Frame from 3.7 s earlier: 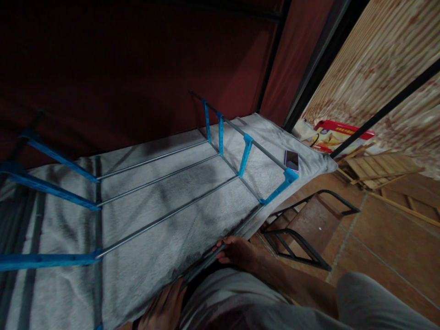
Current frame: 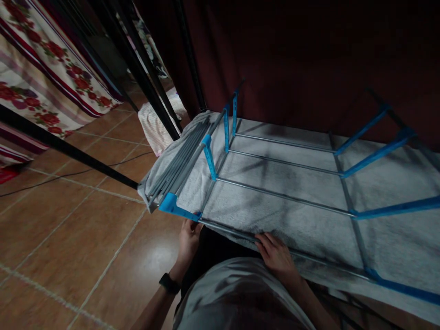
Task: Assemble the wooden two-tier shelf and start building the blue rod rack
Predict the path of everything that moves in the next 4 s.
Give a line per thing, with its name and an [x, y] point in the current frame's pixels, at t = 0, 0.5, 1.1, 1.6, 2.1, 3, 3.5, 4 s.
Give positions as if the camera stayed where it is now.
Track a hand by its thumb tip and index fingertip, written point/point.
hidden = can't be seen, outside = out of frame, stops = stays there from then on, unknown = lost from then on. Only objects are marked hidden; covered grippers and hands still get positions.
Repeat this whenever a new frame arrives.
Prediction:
gray metal crossbar rod: [278, 246] [280, 247] [282, 246] [282, 245] [280, 245] [266, 238] [260, 234] [267, 237]
right hand: [259, 243]/[254, 239] [261, 244]/[255, 240] [262, 244]/[256, 240] [262, 242]/[256, 242] [262, 242]/[256, 242] [380, 295]/[385, 298] [379, 271]/[373, 263] [377, 270]/[370, 263]

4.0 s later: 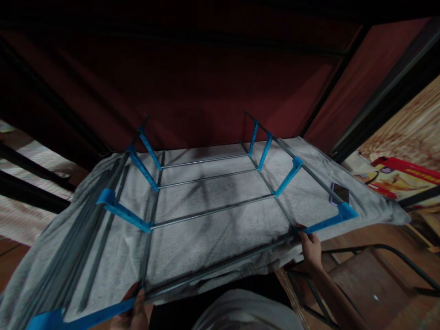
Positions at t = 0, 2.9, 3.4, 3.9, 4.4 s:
metal rack frame with blue brackets: [212, 194] [213, 208] [214, 204] stops
gray metal crossbar rod: [227, 264] hidden hidden hidden [235, 289]
left hand: [139, 292]/[138, 290] [124, 244]/[143, 239] [126, 239]/[147, 233] stops

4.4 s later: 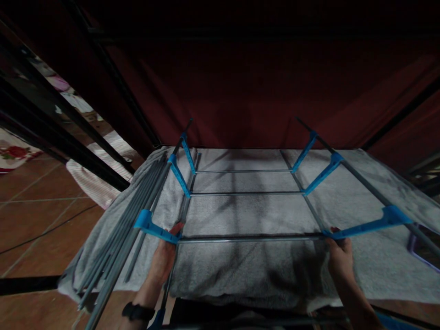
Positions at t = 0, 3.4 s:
gray metal crossbar rod: [265, 324] [273, 321]
left hand: [168, 229]/[181, 226] [167, 326]/[169, 301]
right hand: [327, 237]/[333, 233] outside

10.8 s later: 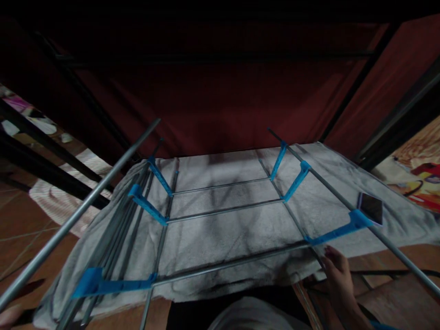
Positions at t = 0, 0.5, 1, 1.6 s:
gray metal rod: hidden hidden [216, 261] [206, 193]
right hand: [321, 254]/[325, 250] [256, 245]/[252, 243] [262, 201]/[258, 198] [266, 158]/[267, 158]

